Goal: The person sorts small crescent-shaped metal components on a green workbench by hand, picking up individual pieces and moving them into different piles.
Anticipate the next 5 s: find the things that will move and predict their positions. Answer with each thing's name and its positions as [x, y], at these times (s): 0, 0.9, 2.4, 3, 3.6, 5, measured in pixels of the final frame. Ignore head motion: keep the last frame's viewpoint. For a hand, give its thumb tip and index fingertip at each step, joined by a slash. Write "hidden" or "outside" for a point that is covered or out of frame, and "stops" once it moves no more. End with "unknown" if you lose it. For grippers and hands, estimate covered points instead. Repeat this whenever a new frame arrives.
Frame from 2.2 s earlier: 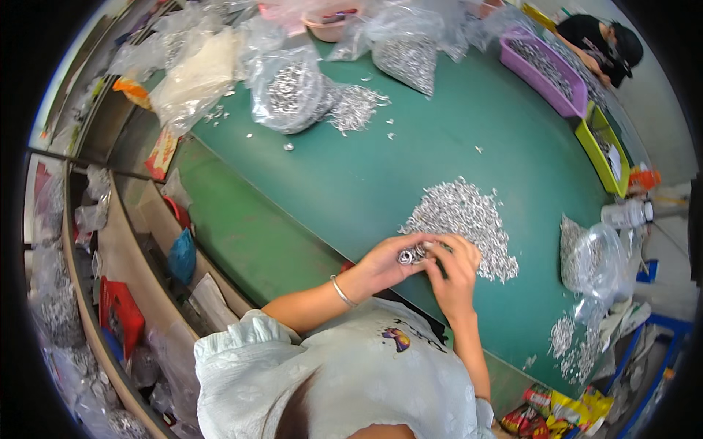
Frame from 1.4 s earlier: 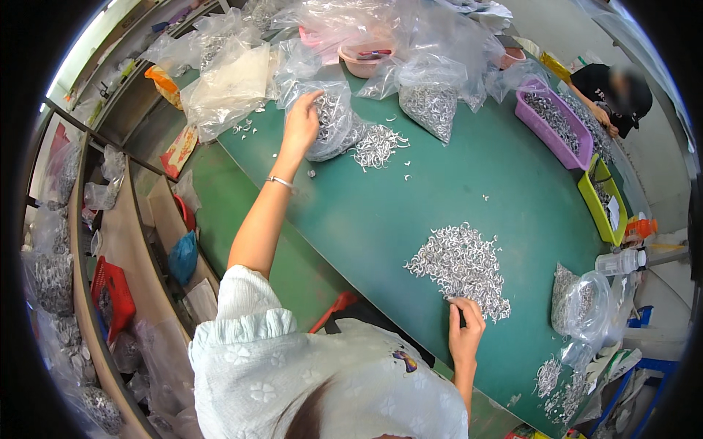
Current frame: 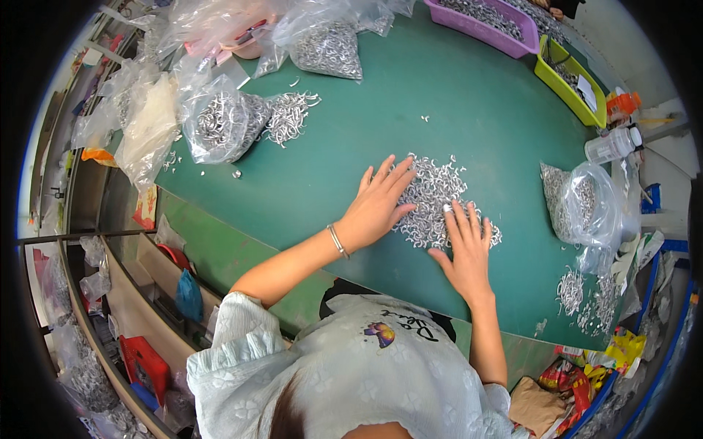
large pile of crescent metal pieces: [435, 202] [436, 188] [437, 182] [421, 183] stops
left hand: [410, 211]/[416, 182] [412, 196]/[429, 170] [394, 195]/[420, 177] [391, 247]/[421, 228] [394, 275]/[413, 261] [399, 288]/[404, 270]
right hand: [431, 249]/[445, 214] [461, 212]/[470, 187] [442, 261]/[448, 224] [435, 294]/[444, 255] [442, 303]/[457, 266] [418, 313]/[436, 279]

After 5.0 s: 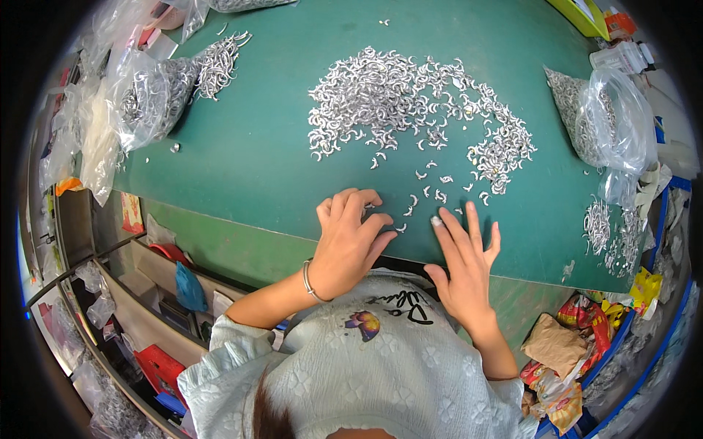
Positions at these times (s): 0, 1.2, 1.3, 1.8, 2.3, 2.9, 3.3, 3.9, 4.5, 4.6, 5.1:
left hand: [390, 240]/[392, 216] [400, 227]/[414, 202] [404, 227]/[423, 203] [393, 229]/[406, 208] [383, 225]/[394, 213] [401, 245]/[419, 226] [391, 243]/[405, 227] [397, 245]/[414, 223] [376, 237]/[392, 223] [374, 237]/[391, 220] [370, 231]/[389, 215]
right hand: [420, 269]/[437, 222] [439, 264]/[464, 216] [433, 268]/[452, 215] [476, 260]/[502, 227] [443, 269]/[466, 229] [433, 278]/[461, 233] [488, 257]/[528, 223] [441, 246]/[471, 197] [438, 260]/[458, 211] [425, 258]/[445, 204] [421, 235]/[434, 181]

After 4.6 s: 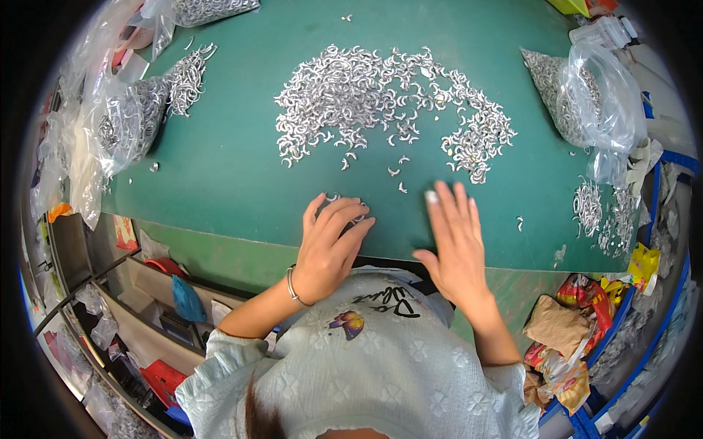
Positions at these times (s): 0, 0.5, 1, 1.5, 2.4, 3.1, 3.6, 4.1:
small bunch of crescent metal pieces: [339, 202] [339, 200] [335, 197] [331, 203] [341, 207] [341, 211] [321, 197] [221, 161]
left hand: [356, 237]/[370, 220] [351, 231]/[368, 215] [351, 224]/[374, 205] [378, 221]/[396, 194] [328, 224]/[327, 196] [347, 239]/[339, 196] [326, 221]/[329, 203] [228, 172]/[223, 155]
right hand: [410, 255]/[426, 199] [403, 232]/[412, 176] [453, 252]/[474, 209] [475, 250]/[506, 203] [376, 275]/[375, 214] [399, 248]/[404, 194] [436, 219]/[443, 183] [353, 210]/[345, 160]

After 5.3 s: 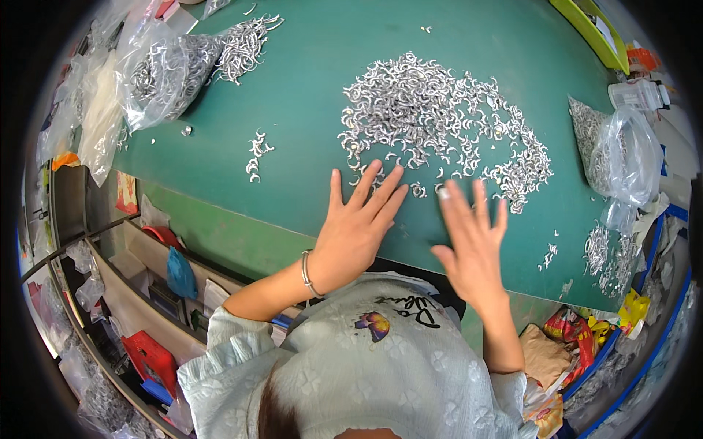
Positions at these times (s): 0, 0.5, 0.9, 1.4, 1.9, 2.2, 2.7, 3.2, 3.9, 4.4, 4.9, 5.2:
left hand: [375, 220]/[398, 185] [382, 234]/[405, 206] [394, 217]/[409, 192] [391, 212]/[398, 201] [424, 224]/[435, 204] [406, 233]/[422, 210] [404, 228]/[419, 213] [407, 232]/[422, 215] [442, 232]/[481, 208] [452, 254]/[484, 239] [437, 253]/[473, 236] [434, 238]/[460, 219]
right hand: [433, 249]/[444, 199] [417, 259]/[431, 208] [424, 256]/[428, 207] [440, 263]/[450, 218] [447, 261]/[459, 223] [446, 277]/[464, 235] [454, 273]/[483, 226] [495, 266]/[519, 231] [449, 277]/[461, 242] [480, 240]/[499, 203] [491, 259]/[524, 225] [458, 256]/[482, 208]

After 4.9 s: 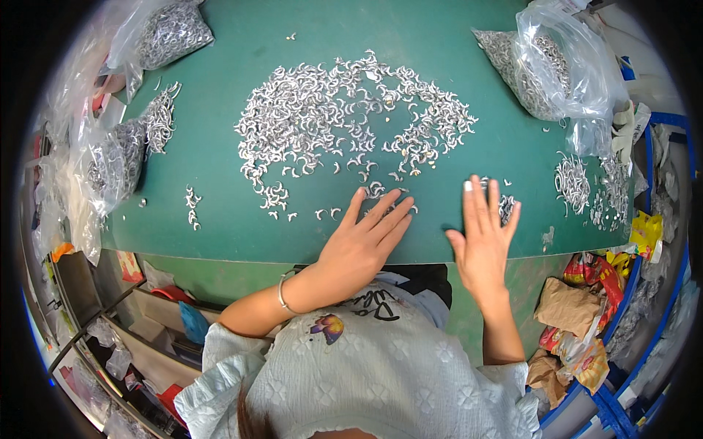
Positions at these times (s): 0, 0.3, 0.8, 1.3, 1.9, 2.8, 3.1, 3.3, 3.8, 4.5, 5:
small bunch of crescent metal pieces: [380, 198] [379, 209] [368, 205] [364, 204] [364, 203] [361, 219] [350, 217] [340, 218] [325, 213] [325, 213] [336, 213]
left hand: [378, 243]/[408, 215] [369, 230]/[386, 202] [365, 248]/[387, 227] [374, 253]/[394, 231] [376, 245]/[396, 225] [374, 247]/[378, 224] [356, 238]/[357, 218] [350, 234]/[350, 209] [348, 229]/[352, 199] [350, 229]/[355, 210] [378, 240]/[387, 224]
right hand: [447, 231]/[468, 184] [404, 239]/[407, 183] [424, 248]/[428, 199] [435, 246]/[439, 193] [426, 255]/[443, 200] [391, 263]/[394, 208] [402, 262]/[410, 209] [407, 259]/[417, 204] [383, 249]/[385, 193] [379, 258]/[368, 203] [407, 263]/[419, 207]

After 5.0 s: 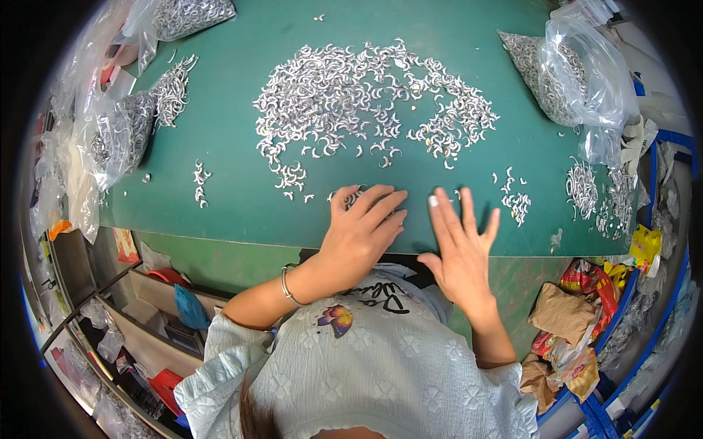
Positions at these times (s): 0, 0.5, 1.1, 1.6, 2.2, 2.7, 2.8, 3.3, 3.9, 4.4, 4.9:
left hand: [392, 230]/[403, 214] [370, 228]/[387, 213] [365, 233]/[376, 217] [380, 227]/[392, 201] [385, 220]/[393, 202] [360, 209]/[370, 192] [366, 214]/[376, 195] [392, 234]/[414, 212] [397, 227]/[418, 204] [396, 227]/[419, 204] [405, 237]/[428, 218]
right hand: [417, 255]/[434, 199] [403, 189]/[429, 138] [412, 262]/[420, 207] [428, 233]/[436, 181] [400, 259]/[406, 206] [399, 276]/[409, 222] [418, 281]/[435, 226] [433, 217]/[447, 163] [496, 222]/[502, 184] [437, 254]/[449, 207] [433, 232]/[441, 180]

